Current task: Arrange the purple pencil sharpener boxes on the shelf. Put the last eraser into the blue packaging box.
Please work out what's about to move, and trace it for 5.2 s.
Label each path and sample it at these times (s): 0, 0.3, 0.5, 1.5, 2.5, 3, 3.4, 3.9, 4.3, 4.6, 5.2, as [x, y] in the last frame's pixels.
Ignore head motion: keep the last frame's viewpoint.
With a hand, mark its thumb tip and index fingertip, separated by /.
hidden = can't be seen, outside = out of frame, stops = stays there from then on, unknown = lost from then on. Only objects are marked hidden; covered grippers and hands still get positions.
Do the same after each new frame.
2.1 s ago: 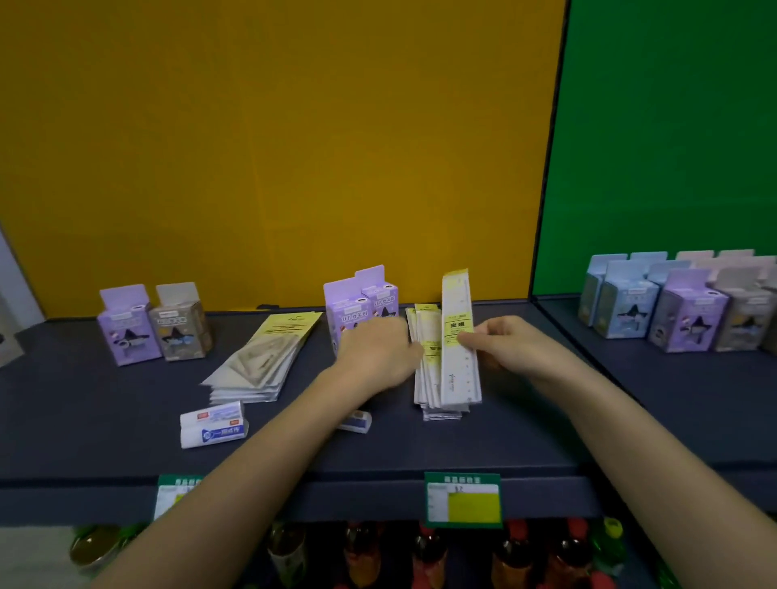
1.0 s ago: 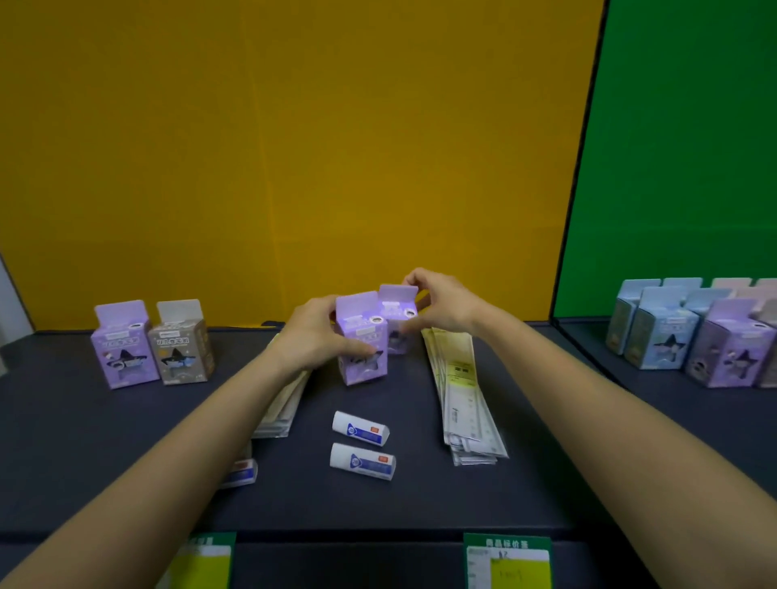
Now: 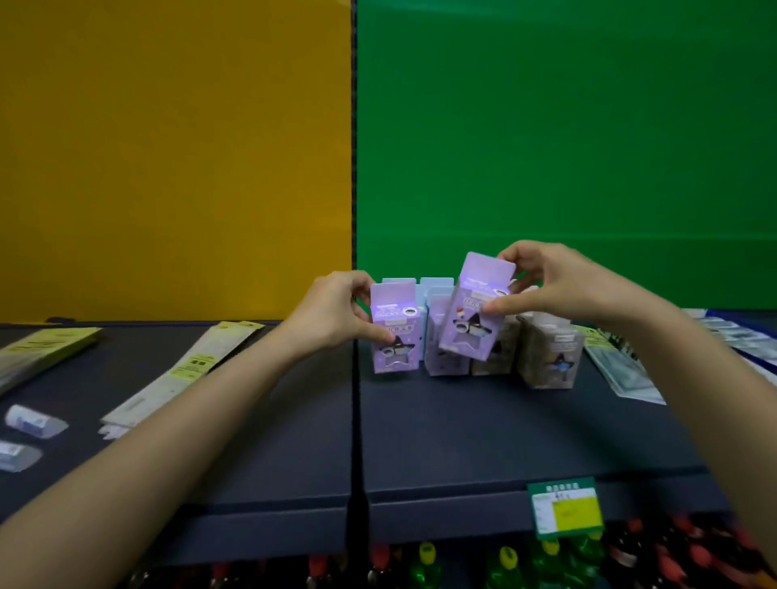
purple pencil sharpener box: [395, 328] [407, 338] [412, 340] [412, 339] [412, 339] [412, 339] [412, 339] [412, 339] [412, 339] [412, 339] hidden
purple pencil sharpener box: [475, 308] [475, 349] [468, 355] stops
white eraser in blue sleeve: outside outside outside outside outside outside outside [248, 404] [484, 442] [657, 420] outside
white eraser in blue sleeve: outside outside outside outside outside outside outside [256, 425] [522, 471] [715, 449] outside
white eraser in blue sleeve: [35, 421] [35, 421] [35, 421] [35, 421] [31, 420] [36, 422] [35, 381] [396, 416] [646, 477] outside outside
white eraser in blue sleeve: [17, 455] [17, 455] [17, 455] [17, 455] [3, 449] [128, 444] [246, 439] [420, 432] [710, 500] outside outside
left hand: [396, 342]/[382, 304] [406, 348]/[390, 314] [412, 348]/[396, 312] [331, 316]/[319, 308] outside outside outside [255, 444]/[241, 447] [529, 487]/[514, 489] [712, 462]/[683, 460] outside/[775, 357]
right hand: [480, 312]/[487, 279] [481, 352]/[483, 315] [472, 358]/[473, 318] [401, 307]/[395, 286] outside/[12, 409] outside/[32, 416] outside/[7, 381] [372, 437]/[380, 421] [662, 507]/[640, 478] outside outside

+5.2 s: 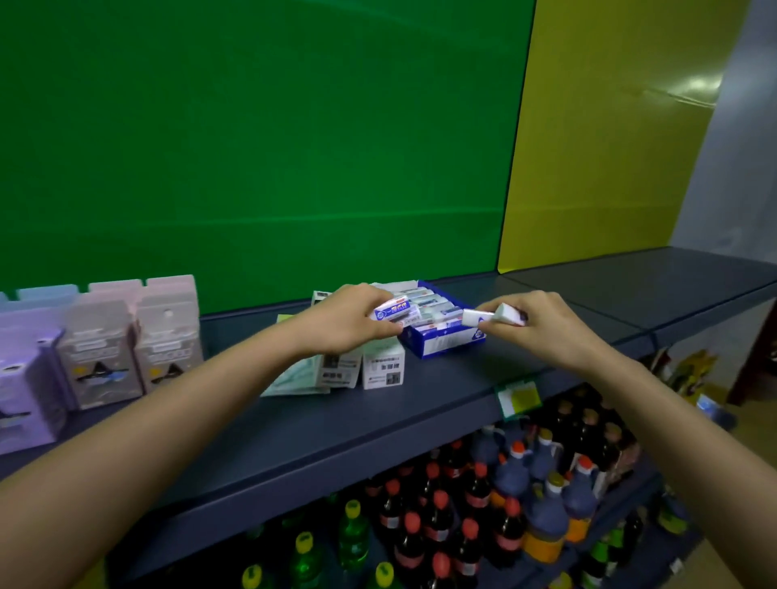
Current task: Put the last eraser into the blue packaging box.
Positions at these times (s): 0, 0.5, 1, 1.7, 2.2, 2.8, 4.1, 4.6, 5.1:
white eraser in blue sleeve: [390, 308] [446, 294] [454, 305] [457, 302] [459, 304] [453, 306] [464, 312] stops
white eraser in blue sleeve: [403, 316] [445, 306] [446, 316] [446, 318] [447, 320] [447, 320] hidden hidden hidden
white eraser in blue sleeve: [477, 318] [470, 303] [465, 308] [460, 314] [460, 314] [458, 315] hidden hidden hidden
white eraser in blue sleeve: [510, 315] [496, 285] [486, 288] [480, 297] [479, 295] [477, 296] [470, 312] stops
left hand: [404, 322]/[385, 327] [436, 312]/[422, 301] [431, 322]/[421, 315] [430, 317]/[420, 318] [425, 316]/[423, 312] [432, 320]/[417, 325] [436, 324]/[431, 320] [433, 322]/[430, 319] [439, 321]/[425, 330]
right hand: [480, 321]/[475, 320] [472, 308]/[463, 297] [462, 314]/[452, 304] [458, 322]/[448, 313] [456, 318]/[448, 312] [453, 317]/[446, 311] [465, 319]/[449, 313] stops

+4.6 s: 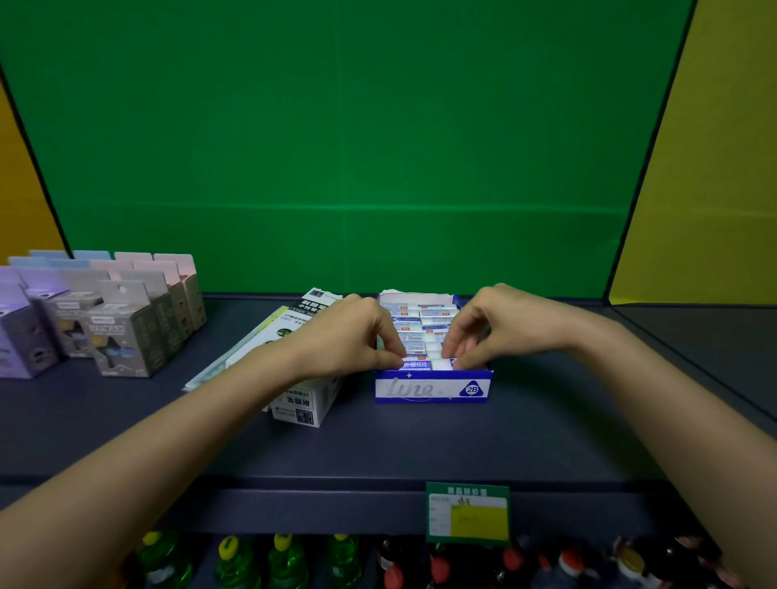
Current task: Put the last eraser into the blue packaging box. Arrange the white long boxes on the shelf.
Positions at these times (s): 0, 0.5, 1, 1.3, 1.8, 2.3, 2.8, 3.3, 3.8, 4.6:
long white pen refill box: [287, 328] [287, 328] [287, 328] [273, 355] [252, 353] [223, 318] outside outside outside outside
long white pen refill box: [311, 391] [311, 391] [311, 391] [301, 369] [298, 364] [293, 339] [39, 336] outside outside outside
left hand: [405, 359]/[406, 354] [409, 361]/[395, 366] [294, 315]/[275, 304] [314, 333]/[286, 331] [299, 339]/[255, 342] [272, 301]/[225, 321] outside outside outside outside
right hand: [455, 367]/[441, 357] [455, 368]/[443, 359] [341, 306]/[346, 300] [299, 320]/[341, 311] [279, 347]/[332, 341] [289, 320]/[335, 334] [82, 328]/[43, 324] outside outside outside

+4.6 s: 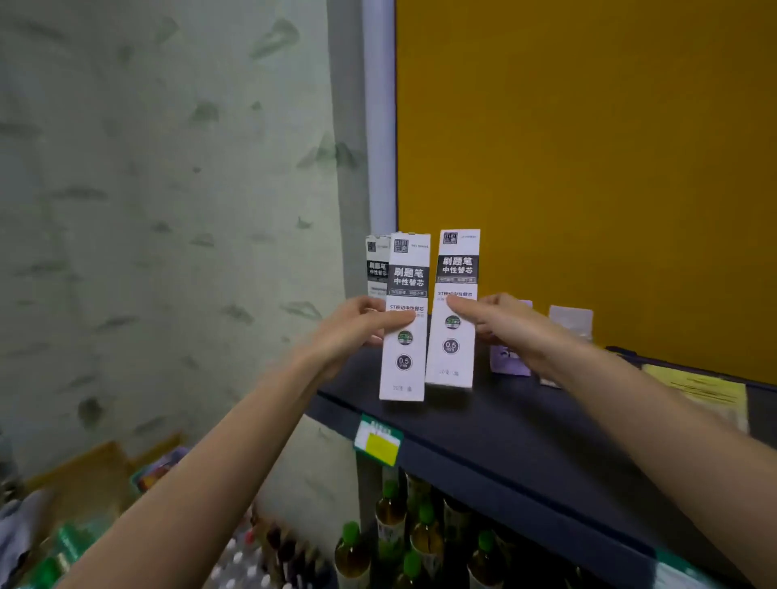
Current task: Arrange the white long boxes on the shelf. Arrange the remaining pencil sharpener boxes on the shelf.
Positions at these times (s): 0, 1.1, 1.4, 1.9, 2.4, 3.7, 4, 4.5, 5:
long white pen refill box: [407, 317] [405, 265] [406, 265] [408, 284] [403, 288] [406, 285] [406, 285] hidden hidden
long white pen refill box: [455, 308] [465, 280] [464, 292] [457, 301] [454, 301] [442, 301] [442, 301] [442, 301] hidden
purple pencil sharpener box: [510, 352] [510, 352] [510, 352] [510, 352] [510, 352] [510, 341] [520, 318] outside hidden
brown pencil sharpener box: [568, 330] [568, 330] [568, 330] [568, 330] [568, 330] [565, 352] [586, 330] outside hidden
left hand: [413, 319]/[400, 316] [401, 254]/[420, 235] [400, 252]/[424, 234] [402, 272]/[410, 254] [404, 258]/[409, 253] [519, 345]/[508, 308] [527, 320]/[523, 290] outside unknown
right hand: [444, 301]/[447, 322] [440, 275]/[458, 242] [445, 277]/[458, 257] [438, 284]/[452, 261] [438, 274]/[452, 251] [565, 358]/[567, 315] [584, 338]/[596, 303] outside unknown

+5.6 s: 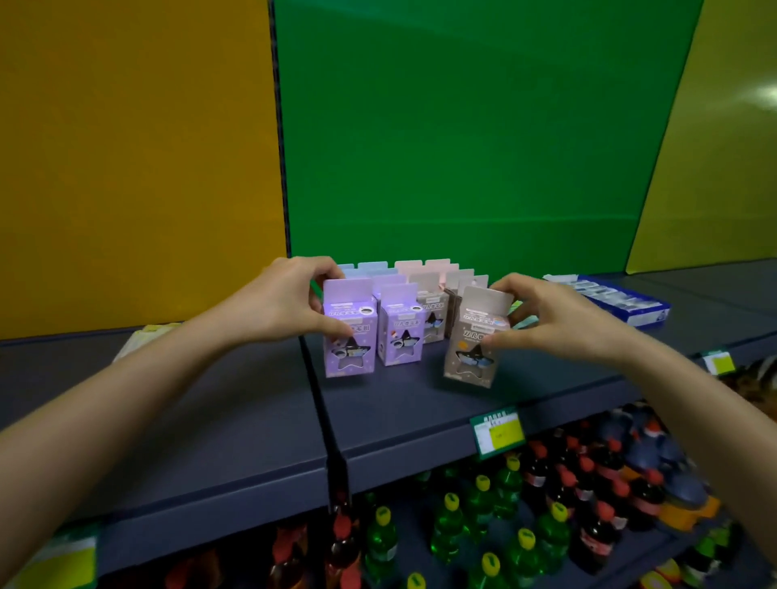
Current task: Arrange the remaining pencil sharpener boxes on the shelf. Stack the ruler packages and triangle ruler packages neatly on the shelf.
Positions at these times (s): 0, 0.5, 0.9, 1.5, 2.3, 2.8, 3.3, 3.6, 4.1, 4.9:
brown pencil sharpener box: [477, 339] [454, 308] [440, 319] stops
triangle ruler package with yellow top: [531, 327] [531, 327] [531, 327] [531, 327] [529, 314] [590, 281] [615, 275] [622, 254] [395, 336] outside
triangle ruler package with yellow top: hidden [535, 337] [535, 337] [535, 337] [535, 337] [533, 314] [544, 318] [545, 280] [173, 433] outside
left hand: [356, 333]/[348, 290] [364, 327]/[353, 296] [367, 327]/[354, 292] [394, 291]/[368, 263] [520, 321]/[513, 318] [563, 320]/[503, 307] [565, 330]/[532, 319] [545, 284]/[525, 278] [167, 434]/[158, 425] outside
right hand: [479, 344]/[479, 306] [459, 308]/[452, 278] [446, 313]/[438, 282] [498, 262]/[488, 256] [512, 329]/[524, 308] [572, 284]/[572, 275] [593, 280]/[593, 272] [592, 255]/[595, 252] [374, 329]/[368, 322] outside

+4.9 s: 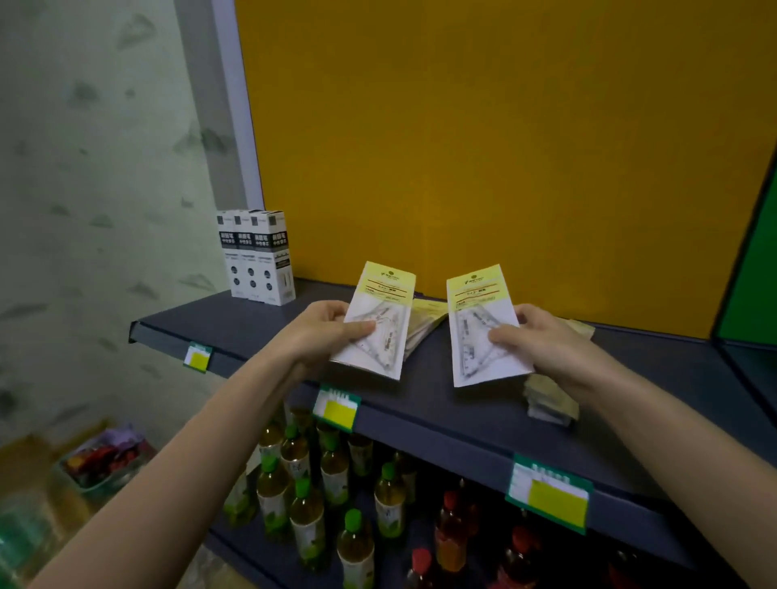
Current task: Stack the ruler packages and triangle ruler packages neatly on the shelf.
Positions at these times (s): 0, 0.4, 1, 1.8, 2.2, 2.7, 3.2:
long ruler package with yellow label: [556, 386] [556, 386] [556, 386] [556, 386] [556, 386] [559, 377] [562, 368]
stack of long ruler packages: [554, 397] [554, 397] [554, 397] [554, 397] [554, 397] [554, 397] [558, 379]
triangle ruler package with yellow top: [487, 325] [462, 294] [405, 298] [383, 311] [388, 313] [396, 318] [396, 318]
triangle ruler package with yellow top: [378, 319] [394, 296] [390, 314] hidden hidden hidden hidden
stack of triangle ruler packages: [421, 323] [421, 323] [421, 323] [393, 339] stops
left hand: [376, 326]/[370, 321] [395, 300]/[388, 297] [401, 314]/[380, 314] [393, 303]/[409, 312] [396, 284]/[412, 302] [408, 265]/[415, 248] [555, 322]/[545, 324]
right hand: [484, 329]/[488, 316] [471, 307]/[474, 299] [422, 311]/[435, 305] [407, 289]/[416, 313] [425, 284]/[421, 301] [472, 268]/[500, 277] [562, 324]/[546, 333]

